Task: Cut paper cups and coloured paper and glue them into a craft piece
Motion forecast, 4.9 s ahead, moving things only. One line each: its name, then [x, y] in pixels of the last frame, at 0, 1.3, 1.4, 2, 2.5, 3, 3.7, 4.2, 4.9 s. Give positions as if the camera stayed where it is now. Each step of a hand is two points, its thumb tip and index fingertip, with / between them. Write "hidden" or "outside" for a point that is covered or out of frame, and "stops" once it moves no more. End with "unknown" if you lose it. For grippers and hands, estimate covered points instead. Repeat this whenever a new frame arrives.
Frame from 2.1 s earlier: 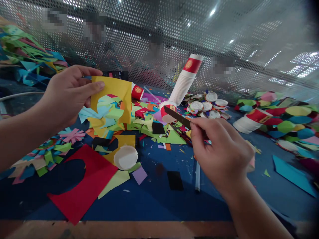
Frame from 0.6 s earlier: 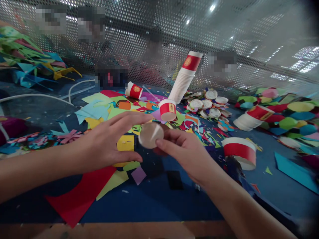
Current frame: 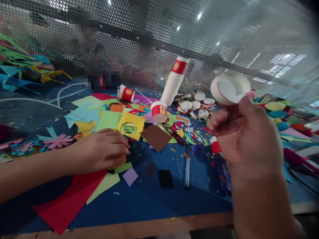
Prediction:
white paper cup bottom: [230, 89] [241, 101] [234, 102] [183, 118] [144, 155] stops
red paper with round cut-out: [70, 199] [70, 199] [70, 199] [70, 199] [79, 186] [86, 177] [103, 168] [107, 153] [76, 148]
left hand: [124, 156]/[129, 155] [125, 155]/[119, 160] [125, 156]/[120, 160] [123, 131]/[121, 136] unknown
right hand: [235, 96]/[225, 104] [247, 97]/[242, 118] [243, 98]/[236, 118] [195, 120]/[187, 135] [153, 154]/[167, 167] [152, 153]/[162, 163] [151, 153]/[159, 161] [152, 154]/[160, 162] [151, 154]/[158, 159]

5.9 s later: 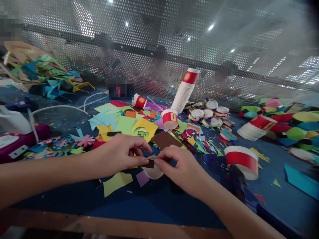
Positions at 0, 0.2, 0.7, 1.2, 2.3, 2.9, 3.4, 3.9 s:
small black paper square: [176, 188] hidden hidden hidden [175, 185] [161, 166] stops
left hand: [149, 161]/[149, 156] [146, 162]/[147, 161] [139, 162]/[143, 160] [136, 165]/[144, 162] [140, 165]/[143, 166] [143, 160]/[148, 158] [144, 163]/[148, 161] [145, 165]/[150, 158]
right hand: [155, 160]/[157, 168] [153, 165]/[158, 173] [153, 159]/[156, 168] [160, 170]/[150, 169] [179, 194]/[178, 180] [160, 166]/[159, 162] [157, 163]/[158, 164] [157, 163]/[158, 166]

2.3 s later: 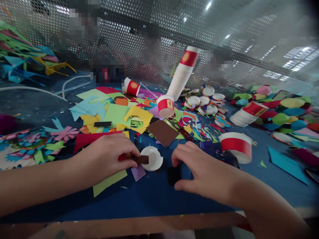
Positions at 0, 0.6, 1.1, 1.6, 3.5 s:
small brown paper strip: [143, 160] [148, 153] [148, 156] [146, 156] hidden
small black paper square: [173, 175] [160, 157] [160, 156] [160, 157] [171, 172]
blue hot glue gun: [233, 163] [233, 163] [233, 163] [233, 163] [279, 166]
left hand: [136, 158]/[138, 158] [138, 153]/[144, 150] [140, 156]/[144, 154] [141, 159]/[147, 150] [169, 171]/[172, 171]
right hand: [178, 183]/[176, 170] [158, 158]/[157, 153] [155, 155]/[156, 156] [155, 155]/[156, 158] [261, 165]/[249, 187]

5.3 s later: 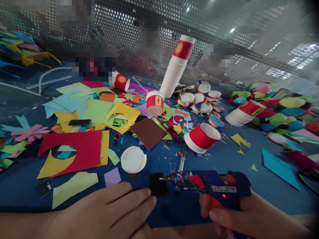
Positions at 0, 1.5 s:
blue hot glue gun: [217, 186] [209, 186]
left hand: [144, 231]/[152, 219] [137, 232]/[147, 218]

